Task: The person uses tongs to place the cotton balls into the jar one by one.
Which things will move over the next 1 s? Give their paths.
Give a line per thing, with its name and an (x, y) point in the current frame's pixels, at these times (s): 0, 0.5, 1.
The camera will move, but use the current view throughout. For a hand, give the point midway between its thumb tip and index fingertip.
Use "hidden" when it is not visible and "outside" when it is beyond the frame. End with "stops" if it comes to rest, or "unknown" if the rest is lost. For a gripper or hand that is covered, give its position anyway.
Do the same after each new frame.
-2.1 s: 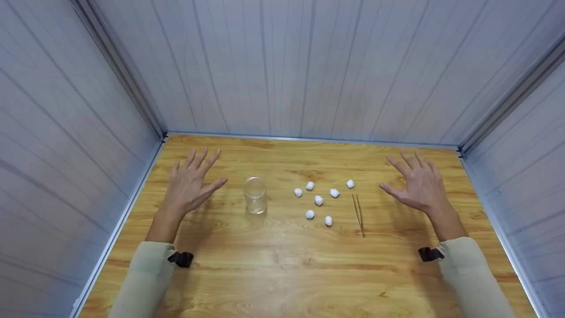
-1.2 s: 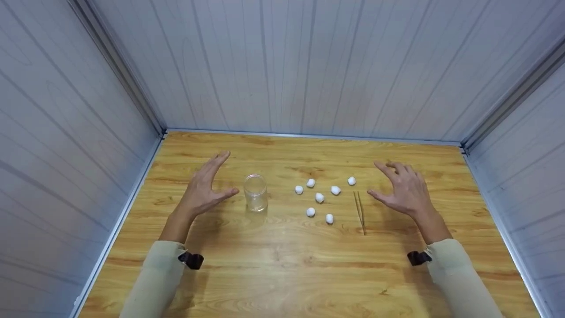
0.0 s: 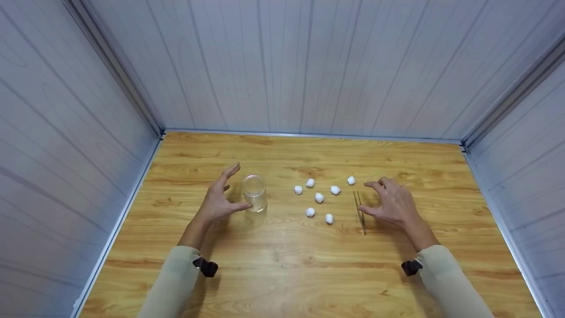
right hand: (359, 195) (358, 201) (356, 206)

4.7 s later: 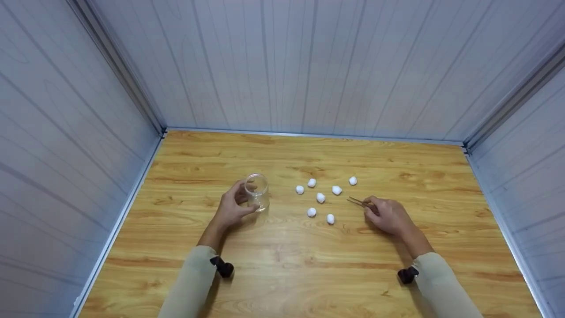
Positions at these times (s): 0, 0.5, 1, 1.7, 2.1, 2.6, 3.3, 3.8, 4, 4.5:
wooden tongs: (364, 205) (363, 202) (356, 202) (348, 200) (342, 199) (339, 198) (338, 200) (339, 199) (339, 197) (340, 191)
right hand: (362, 205) (361, 203) (355, 202) (346, 201) (340, 200) (337, 199) (335, 199) (334, 199) (336, 196) (336, 192)

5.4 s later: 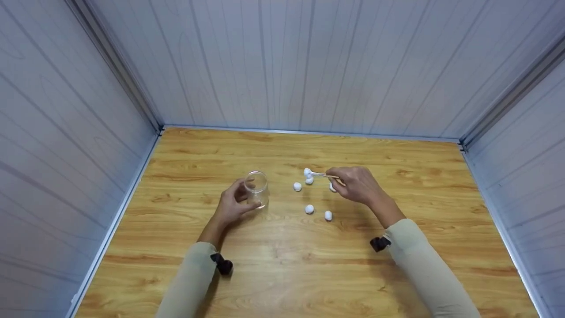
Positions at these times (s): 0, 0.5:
wooden tongs: (328, 176) (316, 171)
white cotton ball: (307, 172) (296, 168)
right hand: (326, 176) (314, 172)

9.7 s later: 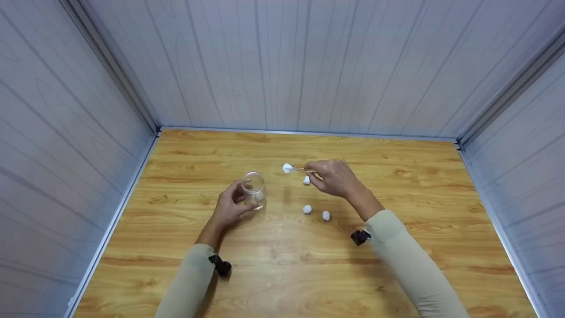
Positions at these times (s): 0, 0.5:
wooden tongs: (307, 170) (294, 170)
white cotton ball: (287, 168) (274, 168)
right hand: (302, 171) (291, 170)

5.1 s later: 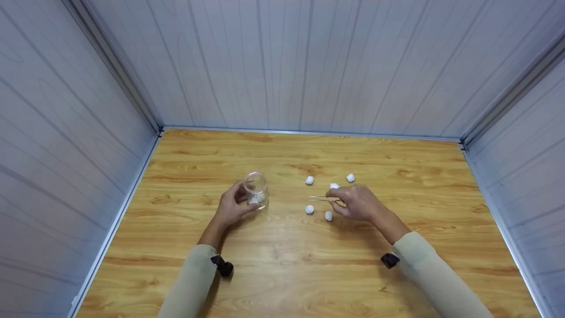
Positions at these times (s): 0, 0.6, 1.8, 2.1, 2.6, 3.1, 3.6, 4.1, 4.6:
wooden tongs: (328, 199) (328, 204) (326, 208) (327, 208) (326, 207) (328, 202) (329, 196) (330, 189) (331, 183)
white cotton ball: (309, 209) (309, 209) (309, 210) (309, 210) (308, 209) (309, 203) (311, 195) (310, 188) (310, 181)
right hand: (325, 198) (325, 204) (323, 208) (323, 208) (323, 208) (324, 202) (326, 196) (326, 190) (328, 183)

